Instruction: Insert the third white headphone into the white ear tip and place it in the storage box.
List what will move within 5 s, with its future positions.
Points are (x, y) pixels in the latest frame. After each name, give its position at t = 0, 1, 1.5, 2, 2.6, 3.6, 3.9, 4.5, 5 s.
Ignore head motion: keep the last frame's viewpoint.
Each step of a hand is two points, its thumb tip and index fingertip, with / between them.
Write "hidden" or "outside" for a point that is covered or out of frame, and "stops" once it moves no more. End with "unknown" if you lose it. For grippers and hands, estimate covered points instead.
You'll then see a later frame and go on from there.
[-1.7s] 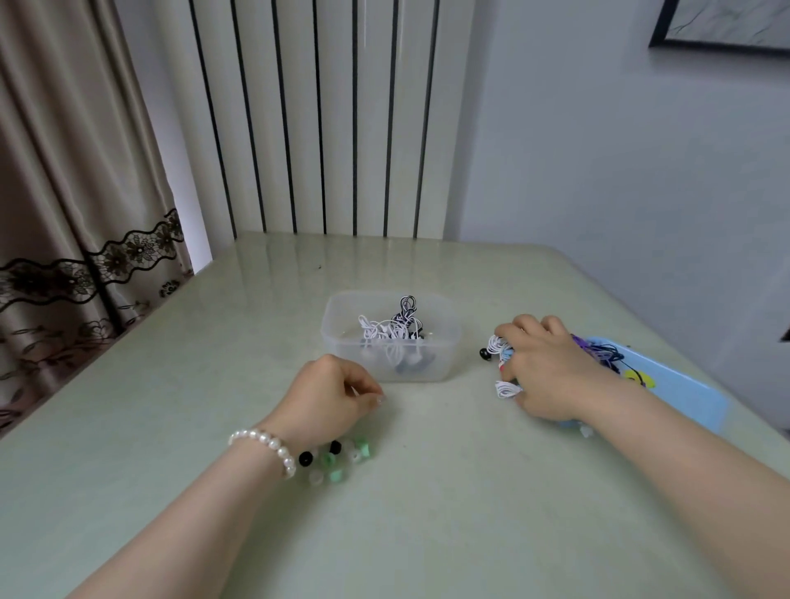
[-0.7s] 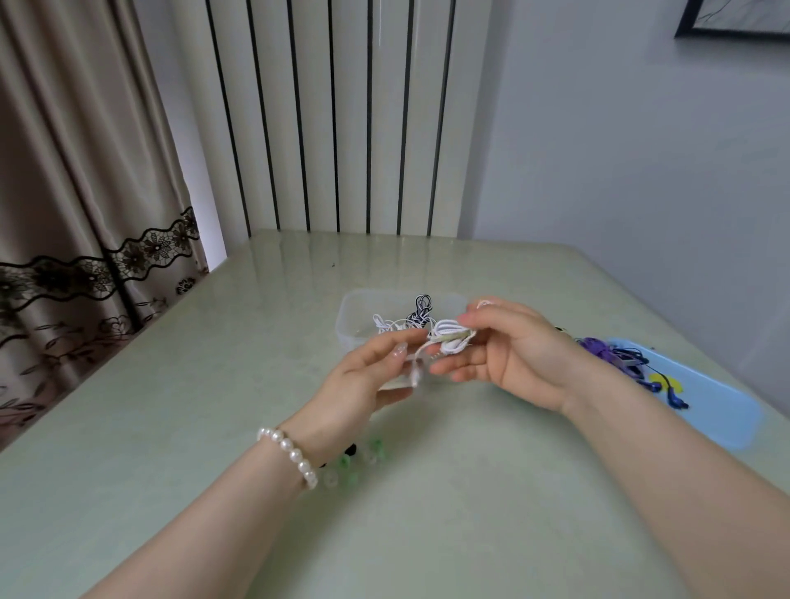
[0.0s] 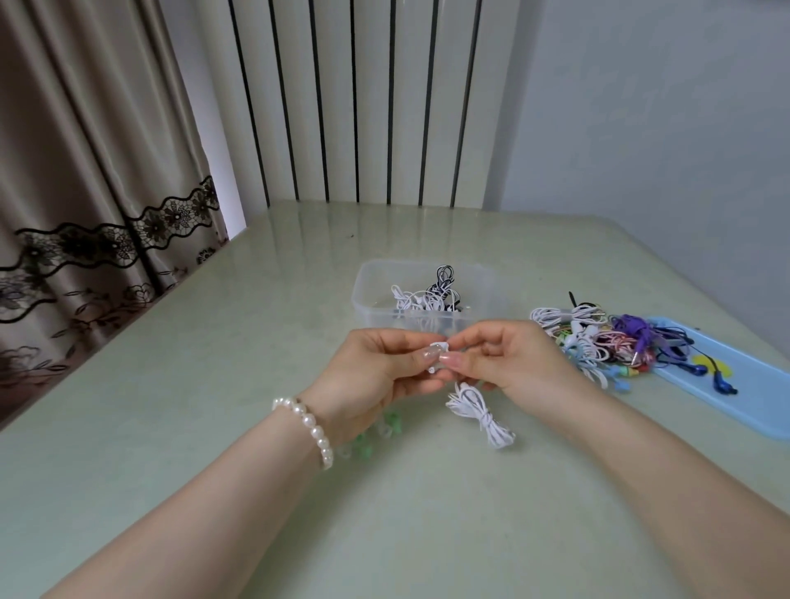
white earphones with tied cord: (475, 408) (509, 410) (498, 405) (504, 403) (501, 398) (508, 409) (507, 411) (501, 396) (501, 401)
white silicone ear tip: hidden (378, 395) (413, 357) (444, 356) (444, 351) (446, 359) (450, 358) (451, 342) (467, 329)
left hand: (437, 356)/(451, 345) (381, 392)/(389, 387) (411, 357)/(410, 355) (438, 362)/(451, 357) (434, 358)/(445, 353) (436, 362)/(447, 353) (437, 366)/(451, 358) (433, 352)/(441, 340) (391, 359)/(397, 352)
right hand: (439, 362)/(439, 350) (449, 372)/(449, 379) (445, 360)/(445, 368) (448, 349)/(446, 366) (454, 342)/(453, 355) (450, 352)/(450, 358) (453, 348)/(453, 355) (459, 330)/(453, 344) (478, 322)/(467, 342)

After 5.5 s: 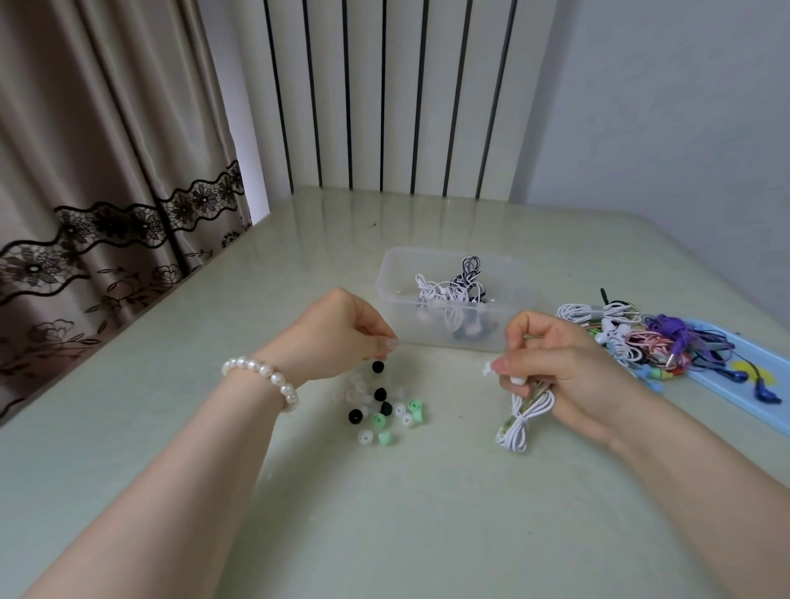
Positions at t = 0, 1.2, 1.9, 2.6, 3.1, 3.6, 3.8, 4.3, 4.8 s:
white earphones with tied cord: (522, 414) (515, 415) (514, 407) (513, 410) (499, 400) (508, 403) (503, 404) (508, 405) (502, 403)
white silicone ear tip: (516, 380) (516, 371) (482, 374) (477, 419) (462, 412) hidden hidden hidden hidden
white silicone ear tip: hidden (360, 377) (467, 356) (458, 341) (467, 344) (471, 348) (472, 350) (472, 349) (476, 342)
left hand: (395, 341)/(398, 343) (357, 375)/(367, 372) (469, 357)/(469, 357) (457, 345)/(459, 345) (461, 354)/(471, 344) (464, 358)/(471, 350) (463, 357)/(470, 349) (466, 358)/(476, 350) (467, 354)/(474, 340)
right hand: (499, 372)/(514, 350) (500, 359)/(499, 339) (466, 374)/(471, 338) (474, 353)/(469, 342) (484, 340)/(478, 324) (477, 347)/(478, 341) (477, 347)/(480, 344) (477, 345)/(480, 344) (483, 340)/(479, 337)

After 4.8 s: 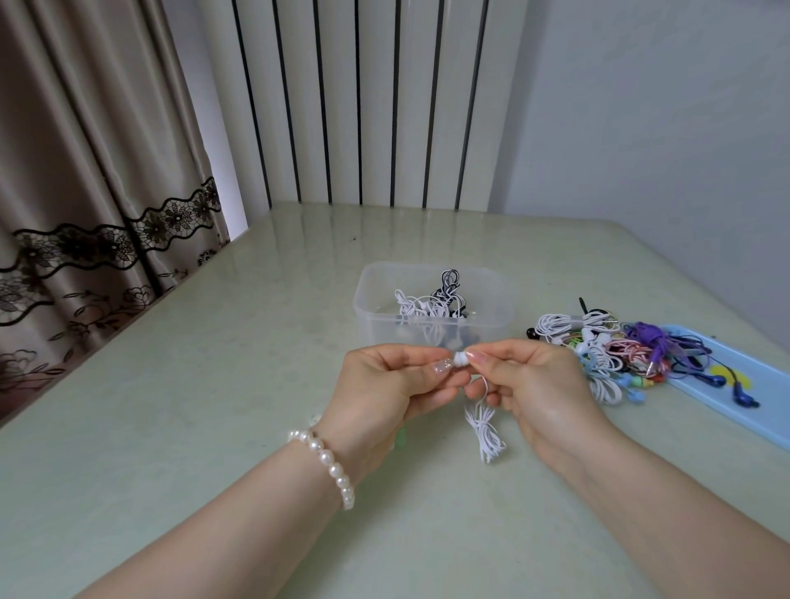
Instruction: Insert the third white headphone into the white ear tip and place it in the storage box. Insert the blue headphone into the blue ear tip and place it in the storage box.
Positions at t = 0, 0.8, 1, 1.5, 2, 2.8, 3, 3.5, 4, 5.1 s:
white earphones with tied cord: (483, 426) (492, 419) (511, 350) (465, 272) (471, 315) (473, 328) stops
light blue earphones: (602, 369) (602, 369) (602, 369) (602, 369) (602, 369) (589, 316) (598, 300) (471, 318) (478, 375) (465, 394)
white silicone ear tip: hidden (440, 401) (464, 344) hidden hidden hidden hidden hidden hidden hidden
white silicone ear tip: (457, 359) (464, 345) (491, 275) (473, 227) (473, 313) hidden hidden hidden hidden hidden
left hand: (448, 372)/(454, 357) (431, 349)/(441, 331) (413, 339)/(421, 330) (431, 368)/(434, 367) (434, 372)/(435, 373) (427, 368)/(428, 372) (433, 371)/(433, 375) (472, 366)/(482, 340) (458, 389)/(449, 372) (434, 351)/(447, 368)
right hand: (464, 356)/(460, 353) (475, 340)/(474, 335) (501, 277)/(496, 273) (485, 227)/(480, 227) (473, 296)/(477, 294) (568, 326)/(571, 298) (564, 278)/(563, 253) (482, 302)/(465, 294) (470, 348)/(470, 361) (464, 356)/(444, 341)

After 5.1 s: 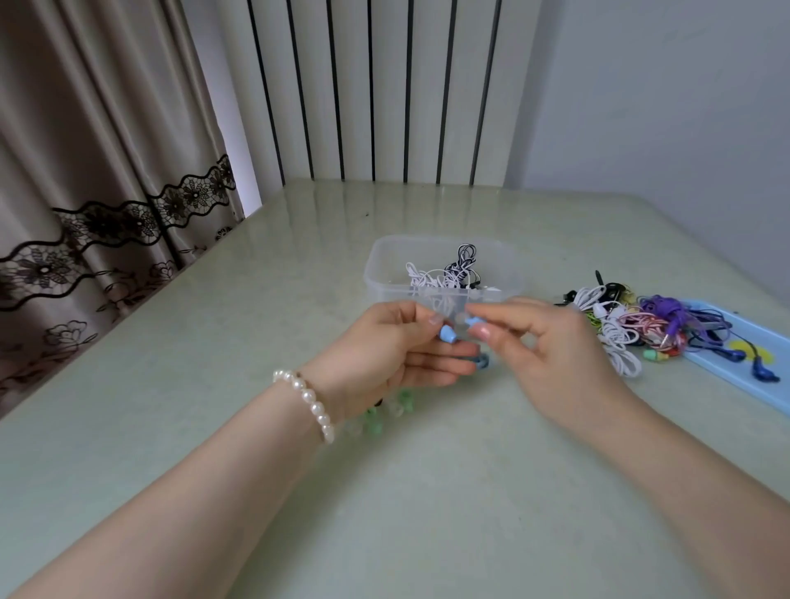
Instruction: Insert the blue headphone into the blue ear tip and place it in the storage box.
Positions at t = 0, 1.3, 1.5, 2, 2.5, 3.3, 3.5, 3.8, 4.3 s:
light blue earphones: (467, 338) (491, 353) (497, 345) (523, 368) (517, 372) (514, 375) (513, 374) (518, 377) (528, 364)
translucent silicone ear tip: hidden (396, 378) (410, 356) (459, 322) (459, 329) (469, 338) (471, 335) (470, 321) (477, 321)
left hand: (443, 319)/(456, 336) (397, 375)/(407, 371) (410, 354)/(419, 352) (448, 335)/(460, 317) (454, 339)/(465, 324) (458, 350)/(466, 337) (460, 349)/(474, 333) (455, 335)/(466, 315) (457, 338)/(474, 316)
right hand: (473, 323)/(454, 310) (474, 343)/(468, 331) (487, 328)/(474, 315) (479, 323)/(473, 310) (469, 331)/(466, 320) (472, 331)/(468, 326) (474, 331)/(469, 326) (476, 318)/(471, 313) (480, 320)/(481, 313)

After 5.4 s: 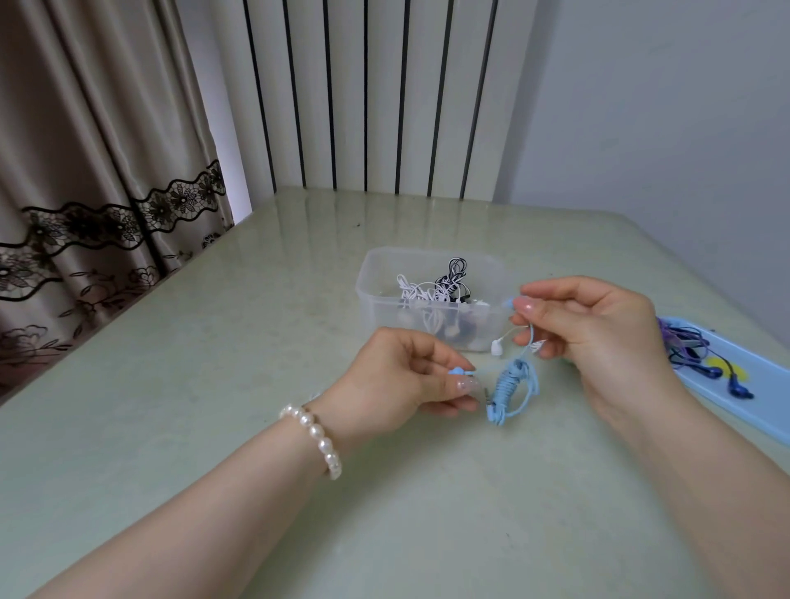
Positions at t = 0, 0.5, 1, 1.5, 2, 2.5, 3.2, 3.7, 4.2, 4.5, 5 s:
light blue earphones: (510, 388) (505, 407) (481, 410) (488, 405) (484, 405) (477, 398) (481, 398) (491, 398) (487, 396) (490, 393) (482, 395)
translucent silicone ear tip: (506, 304) hidden hidden hidden hidden hidden (458, 405) (467, 413) (463, 408) (464, 409) (461, 417)
translucent silicone ear tip: hidden hidden hidden (373, 394) (382, 389) (448, 334) (452, 340) (456, 344) (461, 339) stops
left hand: (471, 389)/(471, 380) (467, 382)/(459, 373) (426, 341)/(436, 328) (381, 378)/(385, 374) (385, 381)/(392, 381) (442, 345)/(454, 333) (446, 352)/(459, 343) (447, 357)/(468, 348) (453, 358)/(475, 348) (449, 350)/(475, 343) (454, 349)/(461, 343)
right hand: (512, 303)/(518, 292) (461, 351)/(467, 374) (460, 343)/(460, 340) (470, 341)/(461, 344) (464, 345)/(458, 347) (471, 337)/(461, 332) (464, 338)/(459, 332) (466, 339)/(460, 333) (465, 336)/(465, 333) (467, 330)/(467, 329) (476, 334)/(466, 350)

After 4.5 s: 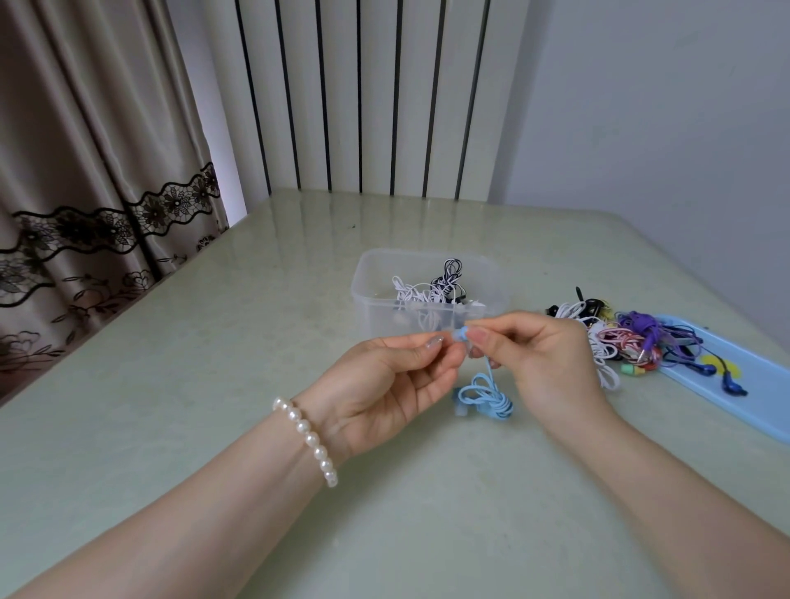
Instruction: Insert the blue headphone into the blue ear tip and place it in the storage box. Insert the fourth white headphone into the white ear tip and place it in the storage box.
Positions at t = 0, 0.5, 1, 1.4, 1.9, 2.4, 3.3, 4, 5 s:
light blue earphones: (485, 394) (478, 396) (471, 406) (480, 412) (474, 403) (483, 280) (391, 313) (397, 315) hidden
white earphones with knotted cord: (585, 322) (585, 322) (585, 322) (585, 322) (585, 322) (585, 322) (585, 322) (549, 344) (455, 304)
translucent silicone ear tip: (460, 410) (458, 418) (500, 435) hidden hidden hidden hidden hidden hidden
translucent silicone ear tip: (456, 335) (458, 338) (455, 338) (455, 336) (456, 336) (487, 194) hidden hidden hidden
left hand: (445, 351)/(470, 343) (449, 350)/(456, 344) (455, 352)/(460, 357) (450, 339)/(455, 340) (456, 343)/(462, 337) (394, 300)/(398, 315) (396, 340)/(400, 345) (426, 372)/(433, 378) (438, 323)/(450, 320)
right hand: (463, 331)/(462, 330) (471, 335)/(462, 351) (467, 340)/(453, 352) (462, 335)/(459, 347) (461, 333)/(460, 345) (503, 195)/(492, 203) (387, 281)/(397, 281) (543, 335)/(529, 323) (465, 323)/(456, 308)

